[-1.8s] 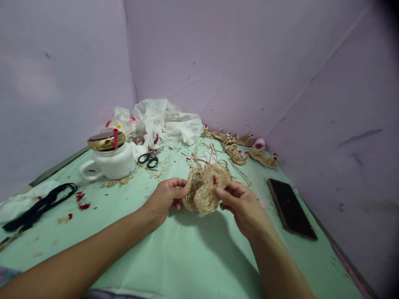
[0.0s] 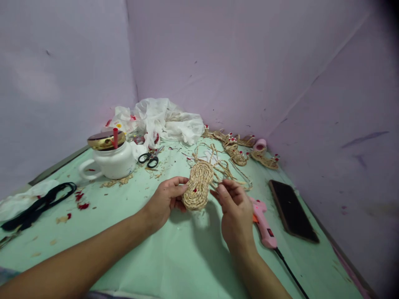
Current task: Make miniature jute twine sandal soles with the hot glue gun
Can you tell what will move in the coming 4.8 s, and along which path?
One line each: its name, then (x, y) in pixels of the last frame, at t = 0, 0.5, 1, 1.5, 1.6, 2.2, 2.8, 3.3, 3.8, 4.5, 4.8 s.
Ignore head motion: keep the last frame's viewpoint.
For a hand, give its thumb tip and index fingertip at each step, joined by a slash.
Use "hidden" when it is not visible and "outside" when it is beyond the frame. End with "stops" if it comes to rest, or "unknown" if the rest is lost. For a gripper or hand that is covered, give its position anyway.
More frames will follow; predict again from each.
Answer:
smaller light jute sandal sole: (198, 185) (202, 191) (204, 189) (186, 171) (193, 177) (203, 185) (207, 187) (204, 189) (198, 198) (197, 207) (194, 201)
left hand: (192, 186)/(194, 185) (201, 199)/(191, 179) (205, 208)/(204, 186) (185, 180)/(185, 176) (189, 185)/(188, 181) (199, 194)/(192, 189) (203, 190)/(195, 184) (199, 191)/(192, 185) (200, 197)/(192, 186) (203, 204)/(196, 202) (196, 188)/(190, 187)
right hand: (218, 187)/(219, 182) (212, 183)/(204, 181) (212, 184)/(208, 180) (217, 182)/(213, 181) (216, 182)/(212, 181) (211, 185)/(208, 181) (208, 187)/(206, 183) (203, 193)/(204, 181) (198, 209)/(196, 189) (202, 195)/(202, 192) (209, 189)/(201, 180)

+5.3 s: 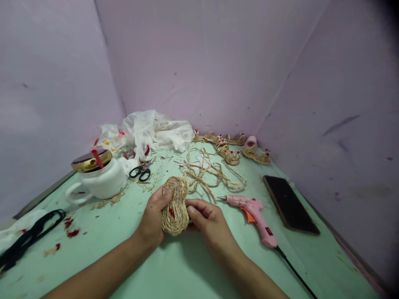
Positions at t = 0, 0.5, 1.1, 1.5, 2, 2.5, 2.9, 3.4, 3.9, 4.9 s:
smaller light jute sandal sole: (175, 205) (184, 201) (190, 196) (190, 198) (191, 196) (185, 192) (189, 194) (189, 193) (190, 191) (173, 181)
left hand: (178, 188)/(178, 188) (180, 187)/(183, 193) (191, 212)/(193, 194) (189, 213)/(193, 201) (189, 211)/(192, 195) (185, 199)/(187, 197) (190, 200)/(188, 193) (192, 204)/(186, 190) (191, 203)/(184, 190) (170, 187)/(166, 184)
right hand: (185, 206)/(178, 203) (185, 207)/(185, 203) (190, 204)/(191, 198) (190, 205)/(193, 199) (190, 202)/(192, 197) (197, 193)/(187, 197) (191, 201)/(189, 198) (190, 204)/(192, 196) (190, 203)/(192, 195) (200, 191)/(200, 191)

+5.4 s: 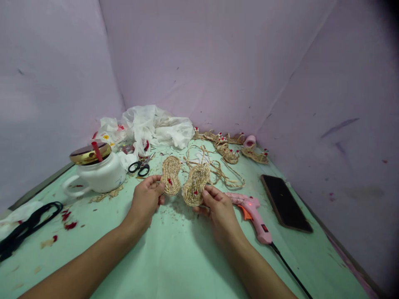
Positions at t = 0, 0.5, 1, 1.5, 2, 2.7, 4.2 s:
smaller light jute sandal sole: (171, 176) (171, 175) (173, 176) (181, 183) (181, 182) (177, 181) (176, 182)
larger darker jute sandal sole: (196, 184) (195, 184) (196, 184) (193, 187) (197, 188) (196, 188) (196, 193)
left hand: (168, 182)/(165, 179) (168, 183)/(165, 179) (169, 183)/(166, 179) (179, 189)/(174, 185) (180, 191)/(174, 187) (174, 189)/(169, 185) (172, 192)/(167, 191)
right hand: (199, 189)/(198, 187) (198, 191)/(197, 184) (199, 191)/(198, 182) (194, 192)/(195, 187) (195, 197)/(208, 185) (198, 195)/(209, 184) (199, 196)/(206, 191)

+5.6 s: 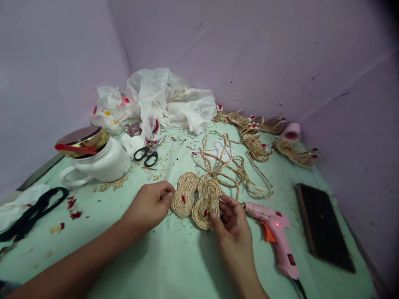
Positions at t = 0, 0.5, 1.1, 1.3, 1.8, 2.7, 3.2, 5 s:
larger darker jute sandal sole: (206, 203) (206, 203) (203, 206) (208, 209) (219, 207) (215, 206) hidden (237, 194)
black-handled scissors: (150, 152) (150, 152) (150, 152) (150, 152) (150, 152) (150, 152) (150, 152) (190, 224)
left hand: (173, 194)/(175, 199) (177, 196)/(177, 201) (198, 210)/(196, 213) (198, 212)/(197, 214) (157, 177)/(144, 199) (177, 192)/(181, 190) (268, 195)/(262, 200) (180, 236)/(192, 234)
right hand: (211, 208)/(220, 198) (211, 208)/(221, 198) (206, 215)/(216, 205) (210, 215)/(213, 198) (217, 211)/(224, 196) (214, 212)/(218, 195) unknown

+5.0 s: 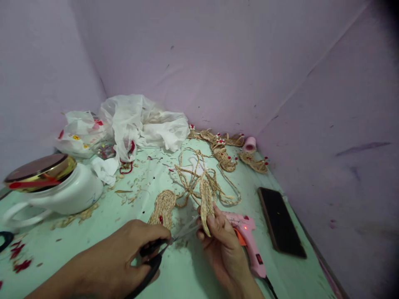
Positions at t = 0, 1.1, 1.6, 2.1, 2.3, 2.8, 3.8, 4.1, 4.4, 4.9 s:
larger darker jute sandal sole: (206, 206) (221, 206) (220, 208) (221, 212) (222, 211) (205, 211) (166, 216) stops
black-handled scissors: (166, 245) (167, 241) (168, 250) (175, 255) (175, 255) (129, 189) (150, 200) stops
left hand: (154, 261)/(167, 255) (150, 258)/(153, 263) (148, 271)/(148, 270) (159, 280)/(160, 283) (158, 284)/(160, 282) (133, 209)/(139, 193) (149, 215)/(154, 210) stops
right hand: (208, 216)/(207, 204) (214, 217)/(230, 195) (212, 221)/(227, 197) (214, 225)/(227, 201) (215, 225)/(226, 202) (199, 223)/(211, 201) (167, 219)/(179, 213) (164, 221)/(178, 215) stops

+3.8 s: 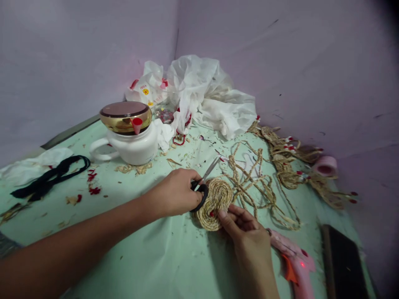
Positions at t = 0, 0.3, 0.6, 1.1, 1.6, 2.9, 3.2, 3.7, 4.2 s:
larger darker jute sandal sole: (214, 204) (212, 205) (212, 205) (211, 205) (212, 205) (212, 205) (212, 206) (222, 209) (241, 223)
black-handled scissors: (203, 181) (201, 182) (200, 182) (199, 181) (198, 181) (197, 180) (198, 176) (193, 167) (177, 161)
left hand: (201, 196)/(202, 192) (201, 196)/(203, 193) (200, 196)/(204, 193) (200, 197)/(204, 191) (198, 196)/(203, 191) (200, 196)/(203, 192) (204, 189)/(205, 185) (192, 176)/(192, 169) (182, 170)/(175, 170)
right hand: (219, 209)/(226, 207) (215, 209)/(223, 208) (215, 209)/(224, 209) (213, 211)/(224, 210) (213, 210)/(224, 210) (214, 212)/(222, 210) (213, 212)/(222, 211) (224, 214)/(231, 211) (247, 233)/(251, 227)

